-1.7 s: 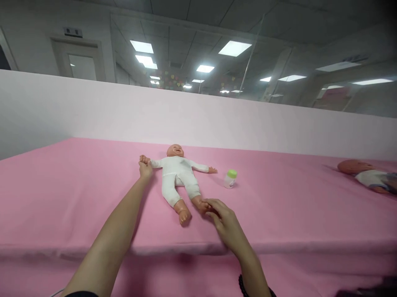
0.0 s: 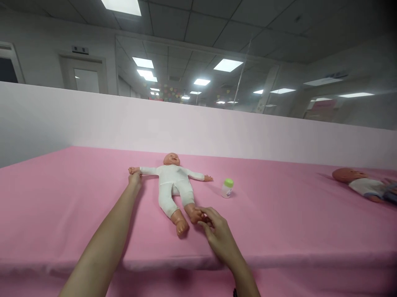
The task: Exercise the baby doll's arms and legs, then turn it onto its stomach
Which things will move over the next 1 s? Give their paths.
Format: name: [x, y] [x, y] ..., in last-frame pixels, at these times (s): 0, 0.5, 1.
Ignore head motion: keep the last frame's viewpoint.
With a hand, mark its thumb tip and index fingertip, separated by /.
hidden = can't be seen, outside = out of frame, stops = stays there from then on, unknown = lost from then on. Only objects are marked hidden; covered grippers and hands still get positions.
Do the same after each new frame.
left hand: [142, 168]/[140, 168] [167, 178]/[170, 174] [138, 169]/[140, 169]
right hand: [203, 220]/[194, 213] [183, 194]/[175, 193] [207, 225]/[203, 217]

